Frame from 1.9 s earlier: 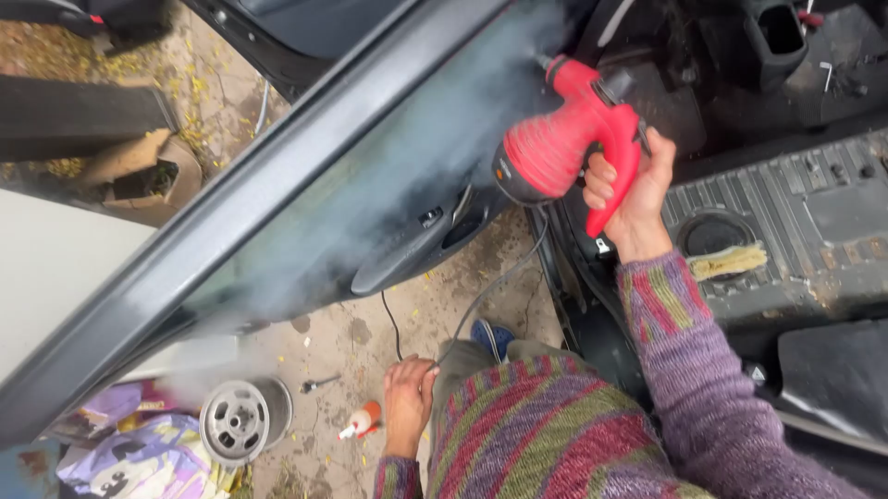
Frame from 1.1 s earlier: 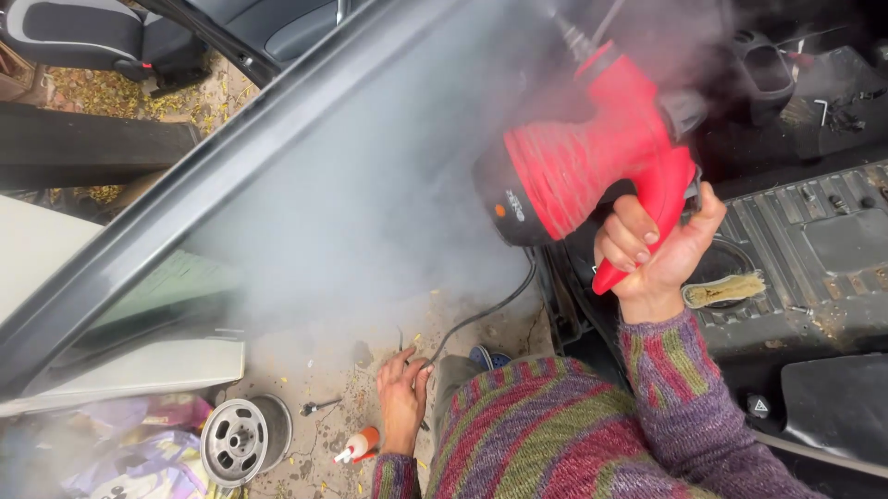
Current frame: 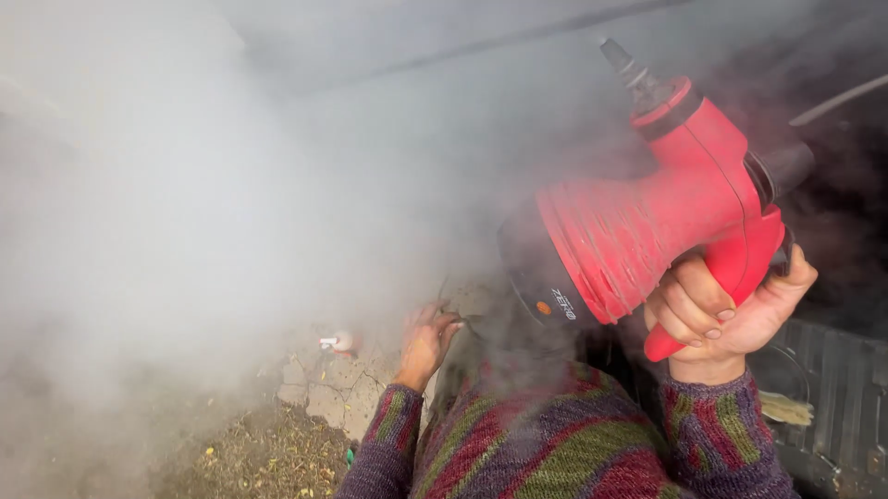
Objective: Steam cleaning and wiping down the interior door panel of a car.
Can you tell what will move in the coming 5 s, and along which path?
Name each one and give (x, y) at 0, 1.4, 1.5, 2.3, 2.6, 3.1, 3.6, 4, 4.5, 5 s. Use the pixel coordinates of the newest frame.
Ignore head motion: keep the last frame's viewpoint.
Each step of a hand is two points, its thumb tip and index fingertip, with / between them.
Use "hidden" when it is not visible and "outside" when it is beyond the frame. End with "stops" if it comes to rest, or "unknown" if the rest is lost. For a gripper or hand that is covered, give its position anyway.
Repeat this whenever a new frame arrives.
red handheld steam cleaner: (659, 215) (443, 213) (443, 215) (426, 249) (432, 256) (386, 225) (352, 192) (359, 197) (420, 182) (512, 163)
left hand: (459, 328)/(453, 320) (430, 343)/(427, 337) (431, 346)/(431, 342) (400, 360)/(401, 346) (437, 312)/(398, 271) (377, 253)/(343, 229) (342, 205)/(316, 180) (346, 209)/(316, 201) (381, 180)/(349, 176) (475, 159)/(446, 154)
right hand: (806, 249)/(726, 231) (538, 187)/(493, 208) (534, 188)/(490, 207) (505, 210)/(447, 237) (456, 284)/(443, 244) (475, 273)/(462, 235) (551, 268)/(539, 241) (557, 268)/(544, 242) (563, 266)/(549, 238) (597, 246)/(585, 216)

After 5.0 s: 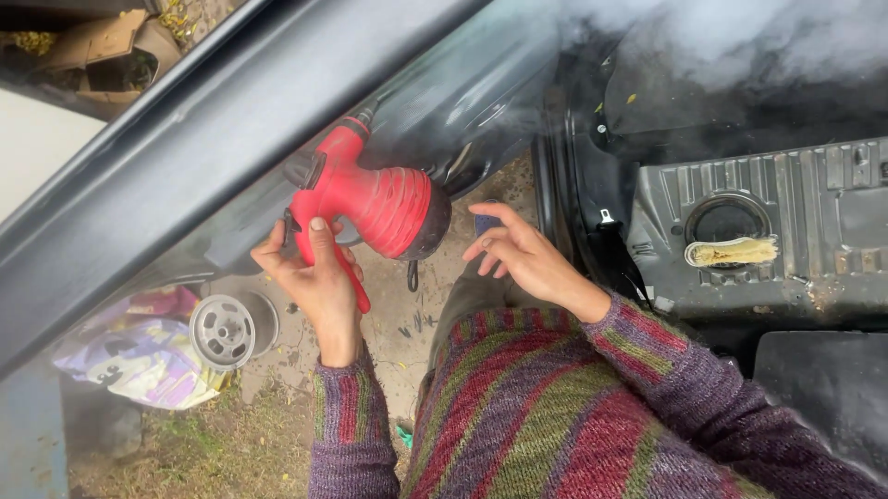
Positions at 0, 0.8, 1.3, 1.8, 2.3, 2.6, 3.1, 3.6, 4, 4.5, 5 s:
red handheld steam cleaner: (364, 197) (452, 123) (444, 131) (480, 100) (489, 99) (461, 154) (457, 217) (570, 105) (568, 98) (439, 168) (327, 234)
left hand: (317, 220)/(287, 223) (410, 144)/(374, 143) (407, 147)/(372, 146) (440, 120)/(402, 114) (456, 108)/(418, 99) (457, 197)/(398, 167) (496, 285)/(468, 267) (451, 323)/(462, 300) (454, 330)/(465, 314) (416, 310)/(404, 289) (395, 344)/(390, 328)
right hand: (494, 239)/(472, 207) (529, 177)/(544, 153) (516, 179)/(528, 159) (540, 151)/(567, 124) (547, 137)/(569, 115) (512, 196)/(522, 172) (485, 254)/(497, 199) (644, 80)/(600, 93) (640, 41)/(599, 73) (500, 93)/(467, 129) (374, 158)/(355, 197)

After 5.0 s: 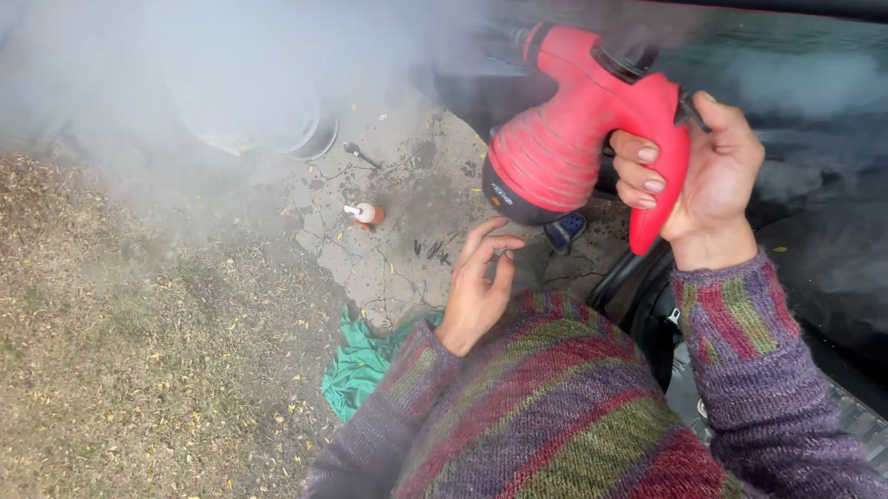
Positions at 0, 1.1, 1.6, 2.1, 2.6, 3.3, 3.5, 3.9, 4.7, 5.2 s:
red handheld steam cleaner: (583, 125) (555, 134) (515, 156) (443, 220) (408, 122) (541, 126) (560, 128) (580, 104) (710, 112) outside
left hand: (508, 259)/(518, 244) (500, 266)/(511, 252) (493, 257)/(481, 251) (449, 268)/(414, 210) (376, 139)/(357, 81) (548, 107)/(582, 76) (540, 101)/(576, 77) (545, 98)/(619, 44) (684, 107)/(766, 54) outside
right hand: (714, 103)/(650, 119) (661, 90)/(599, 109) (604, 110)/(548, 128) (468, 262)/(464, 185) (490, 313)/(475, 244) (539, 321)/(519, 269) (559, 320)/(538, 269) (568, 314)/(548, 263) (581, 303)/(565, 253) (578, 301)/(546, 284)

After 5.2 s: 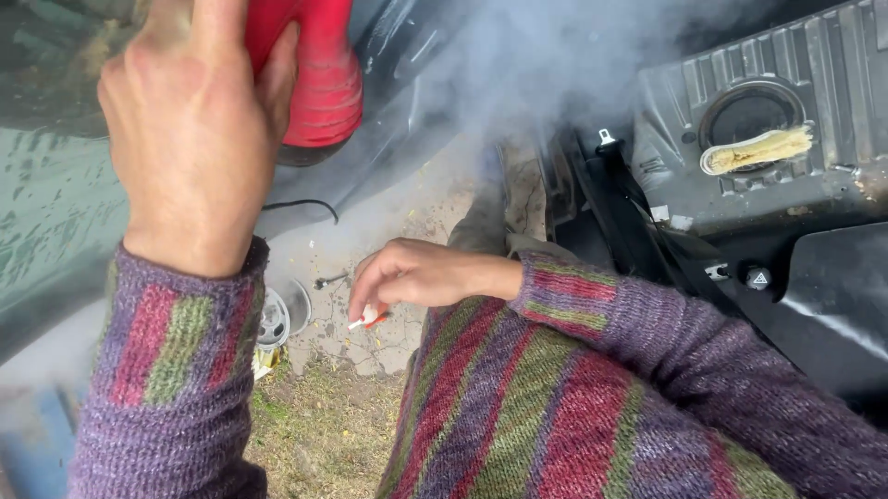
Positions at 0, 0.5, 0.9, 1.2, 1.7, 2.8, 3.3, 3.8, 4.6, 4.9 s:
red handheld steam cleaner: (308, 62) (353, 100) (269, 216) (181, 326) (283, 285) (406, 269) (483, 171) (493, 128) (545, 90) (539, 96)
left hand: (266, 54)/outside (342, 92)/(335, 36) (255, 223)/(239, 183) (170, 342)/(142, 307) (263, 275)/(254, 271) (442, 304)/(402, 307) (447, 359)/(437, 339) (445, 369)/(444, 350) (462, 335)/(462, 315) (464, 310)/(469, 292)
right hand: (385, 303)/(353, 318) (370, 335)/(355, 355) (388, 330)/(368, 346) (395, 332)/(374, 348) (424, 342)/(401, 354) (401, 289)/(404, 246) (505, 181)/(488, 129) (544, 130)/(513, 91) (618, 59)/(573, 63) (633, 42)/(591, 79)

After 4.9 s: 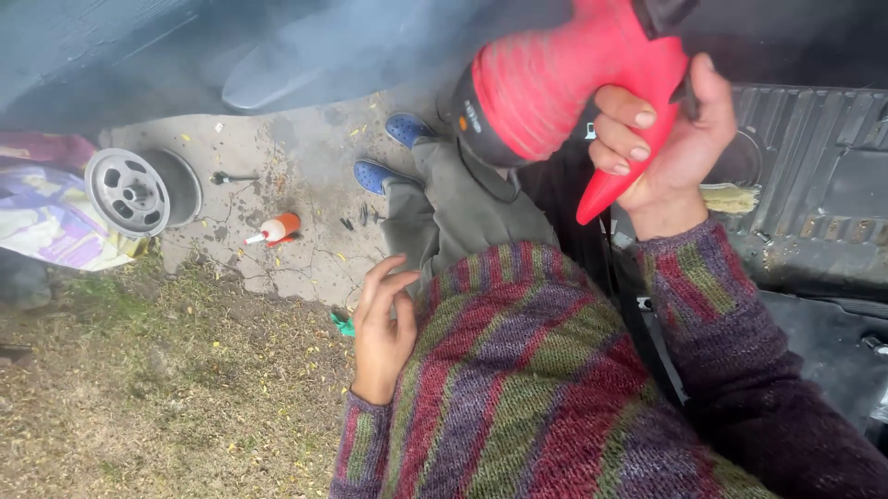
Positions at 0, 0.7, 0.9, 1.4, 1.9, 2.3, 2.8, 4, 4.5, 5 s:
red handheld steam cleaner: (576, 76) (529, 126) (582, 91) (678, 20) outside (655, 11) (608, 32) (532, 119) (493, 108) (497, 104)
left hand: (399, 292)/(412, 275) (390, 306)/(406, 288) (390, 306)/(403, 287) (392, 303)/(407, 286) (588, 75)/(529, 22) (624, 93)/(550, 29) (582, 78)/(541, 54) (358, 337)/(354, 314) (381, 358)/(372, 344) (379, 360)/(373, 344)
right hand: (709, 60)/(646, 84) (639, 105)/(572, 123) (694, 76)/(637, 95) outside/(767, 3) outside outside/(774, 4) (686, 23)/(677, 43) (558, 132)/(563, 83) (574, 94)/(529, 93) (593, 75)/(531, 97)

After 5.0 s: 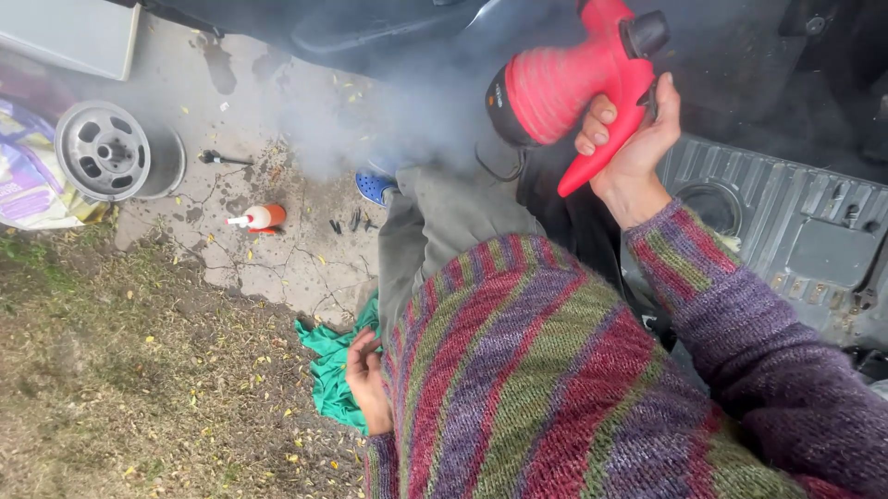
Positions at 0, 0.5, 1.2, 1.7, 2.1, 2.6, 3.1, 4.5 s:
red handheld steam cleaner: (576, 86) (566, 70) (485, 87) (479, 78) (479, 85) (501, 73) (519, 37) (502, 37)
left hand: (374, 353)/(372, 334) (417, 213)/(426, 193) (519, 147)/(485, 106) (504, 128)/(491, 116) (497, 135)/(453, 69) (381, 288)/(372, 270) (390, 310)/(384, 295) (396, 323)/(390, 308)
right hand: (674, 69)/(611, 83) (671, 55)/(620, 69) (425, 105)/(473, 38) (390, 80)/(456, 12) (462, 94)/(503, 53) (533, 59)/(534, 22) outside (496, 81)/(492, 13)

